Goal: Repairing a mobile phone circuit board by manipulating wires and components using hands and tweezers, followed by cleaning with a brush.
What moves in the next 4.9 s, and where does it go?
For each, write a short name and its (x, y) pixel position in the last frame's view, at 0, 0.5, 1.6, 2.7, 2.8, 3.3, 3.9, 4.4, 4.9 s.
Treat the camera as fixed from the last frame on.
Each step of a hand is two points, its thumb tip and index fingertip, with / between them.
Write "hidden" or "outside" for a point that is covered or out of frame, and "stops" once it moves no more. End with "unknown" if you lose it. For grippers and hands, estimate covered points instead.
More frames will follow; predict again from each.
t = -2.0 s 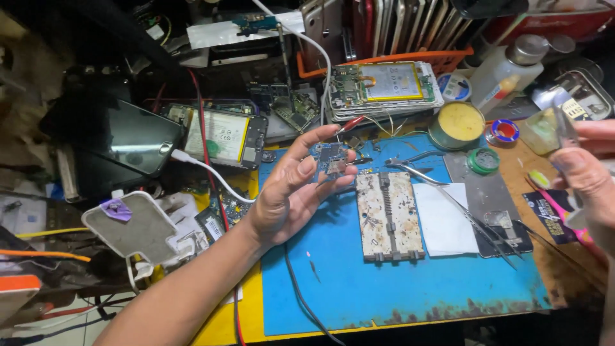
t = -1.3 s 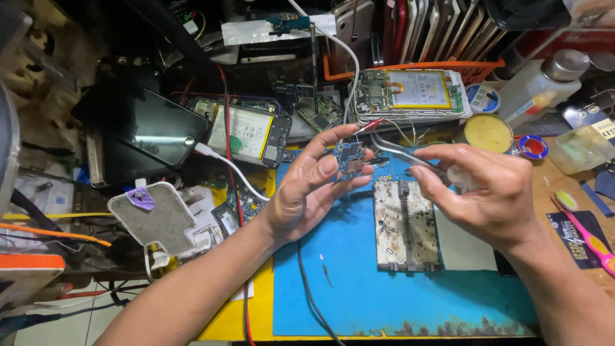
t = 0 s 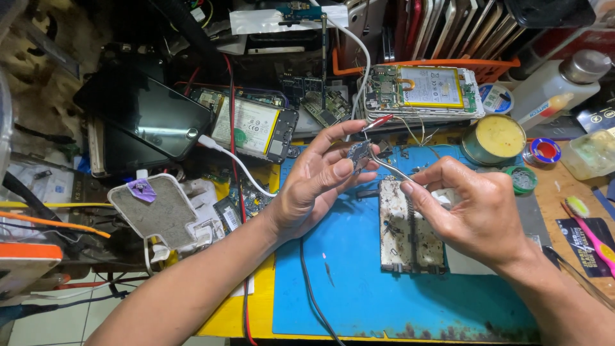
small blue circuit board: (358, 156) (359, 157) (359, 153) (375, 176) (378, 181) (387, 189) (388, 189) (383, 181) (384, 183)
curved metal tweezers: (406, 179) (405, 178) (402, 175) (476, 142) (476, 146) (470, 151) (470, 148) (471, 147) (475, 153)
red alligator clip with wire: (380, 121) (381, 122) (379, 121) (402, 147) (407, 152) (409, 161) (416, 163) (406, 154) (406, 156)
crumpled white tissue wad: (445, 198) (443, 198) (440, 195) (481, 184) (481, 186) (474, 187) (474, 183) (477, 183) (481, 186)
left hand: (348, 171)/(362, 125) (349, 172)/(363, 126) (351, 164)/(362, 123) (360, 189)/(386, 146) (363, 192)/(388, 150) (372, 208)/(398, 160) (377, 212)/(396, 161) (370, 200)/(390, 152) (370, 201)/(394, 153)
right hand: (406, 186)/(418, 187) (406, 187)/(417, 188) (408, 184)/(408, 183) (451, 161)/(457, 138) (449, 162)/(455, 142) (440, 168)/(447, 151) (439, 166)/(444, 149) (443, 167)/(449, 149) (450, 165)/(456, 152)

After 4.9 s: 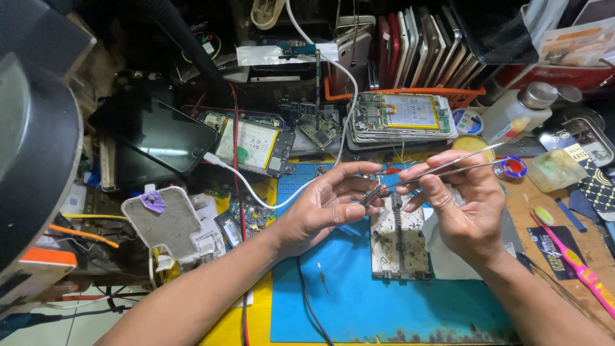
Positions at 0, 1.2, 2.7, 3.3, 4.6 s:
small blue circuit board: (372, 194) (374, 197) (361, 181) (363, 182) (374, 212)
curved metal tweezers: (448, 168) (442, 176) (377, 194) (377, 194) (426, 171)
red alligator clip with wire: (390, 171) (392, 172) (379, 156) (380, 157) (409, 185)
left hand: (360, 210)/(380, 169) (366, 215)/(379, 172) (356, 197)/(362, 151) (357, 201)/(361, 153) (383, 244)/(383, 178)
right hand: (428, 179)/(432, 168) (417, 189)/(423, 173) (376, 206)/(379, 215) (375, 209)/(380, 219) (407, 190)/(410, 181)

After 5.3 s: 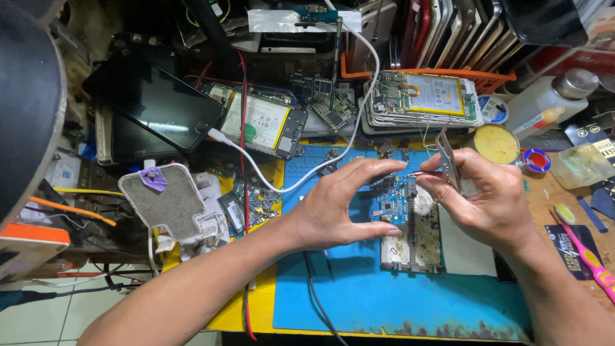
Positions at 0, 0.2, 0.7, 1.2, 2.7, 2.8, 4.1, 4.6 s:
small blue circuit board: (389, 202) (390, 204) (386, 182) (377, 161) (375, 163) (376, 162) (377, 164) (374, 161)
curved metal tweezers: (448, 161) (444, 162) (453, 155) (399, 172) (392, 178) stops
red alligator clip with wire: (428, 174) (428, 175) (417, 149) (399, 125) (396, 125) (397, 125) (398, 127) (394, 124)
black alligator clip with wire: (383, 184) (391, 195) hidden hidden hidden hidden hidden hidden
crumpled white tissue wad: (467, 187) (465, 189) (477, 186) (435, 201) hidden hidden hidden (425, 205)
left hand: (398, 233)/(404, 167) (398, 231)/(409, 176) (393, 211)/(400, 148) (366, 178)/(380, 129) (372, 179)/(375, 126) (371, 180)/(375, 126) (374, 183)/(378, 129) (368, 180)/(372, 128)
right hand: (423, 179)/(429, 170) (420, 179)/(427, 170) (437, 172)/(445, 147) (399, 189)/(401, 186) (393, 190)/(389, 193) (393, 190)/(389, 192) (393, 191)/(388, 195) (392, 191)/(390, 189)

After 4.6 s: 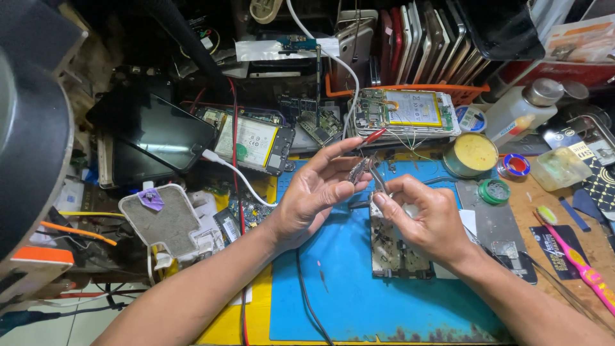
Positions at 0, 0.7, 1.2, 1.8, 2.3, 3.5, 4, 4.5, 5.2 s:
small blue circuit board: (357, 171) (357, 172) (361, 173) (365, 178) (370, 195) (354, 171) (350, 165) (350, 159) (374, 190)
curved metal tweezers: (381, 184) (379, 184) (490, 184) (478, 196) hidden hidden hidden hidden hidden
red alligator clip with wire: (374, 136) (374, 137) (378, 139) (386, 147) (394, 174) (390, 196) (390, 196) hidden hidden
crumpled white tissue wad: (410, 210) (413, 211) hidden hidden (434, 187) (413, 202) (414, 201) (423, 196) (435, 189)
left hand: (352, 188)/(355, 140) (352, 189)/(355, 140) (352, 189)/(362, 143) (357, 195)/(370, 149) (353, 199)/(385, 170) (354, 177)/(367, 180) (345, 166)/(342, 187) (350, 179)/(334, 162) (361, 191)/(370, 172)
right hand: (378, 198)/(377, 196) (381, 199)/(379, 197) (488, 189)/(497, 187) (500, 203)/(502, 195) (395, 188)/(389, 170) (379, 197)/(374, 196) (379, 201)/(381, 201) (356, 235)/(337, 218) (398, 183)/(403, 190)

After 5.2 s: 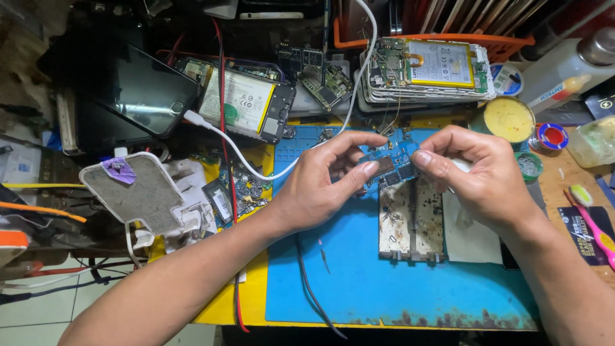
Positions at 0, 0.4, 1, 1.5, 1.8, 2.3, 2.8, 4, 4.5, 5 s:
small blue circuit board: (389, 165) (386, 160) (395, 172) (401, 186) (403, 187) (401, 188) (406, 191) (413, 243) stops
crumpled white tissue wad: (460, 166) (460, 164) (465, 177) (468, 183) (476, 186) (473, 179) (473, 178) (464, 210) (461, 214) (459, 211)
left hand: (375, 167)/(386, 144) (375, 168)/(373, 174) (382, 180)/(384, 158) (393, 206)/(393, 165) (395, 205)/(396, 168) (397, 208)/(397, 169) (397, 212)/(397, 169) (392, 267)/(418, 200) stops
right hand: (417, 157)/(422, 166) (411, 163)/(415, 135) (412, 201)/(411, 150) (421, 215)/(414, 165) (430, 208)/(415, 172) (430, 184)/(414, 174) (436, 180)/(417, 175) (434, 238)/(420, 228) (431, 244)/(421, 232) (429, 243)/(425, 231)

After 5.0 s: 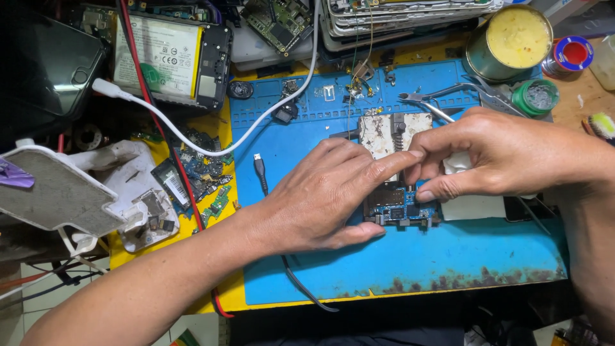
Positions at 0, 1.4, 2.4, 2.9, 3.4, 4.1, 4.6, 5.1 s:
left hand: (382, 234)/(410, 157) (375, 230)/(407, 148) (374, 230)/(379, 182) (375, 230)/(378, 184) (375, 231)/(377, 184) (368, 230)/(392, 170) (371, 229)/(389, 165) (372, 228)/(377, 178)
right hand: (423, 203)/(418, 188) (421, 204)/(410, 190) (423, 199)/(412, 189) (427, 192)/(409, 186) (423, 194)/(415, 185) (426, 188)/(413, 183) (421, 190)/(410, 184) (427, 192)/(413, 187)

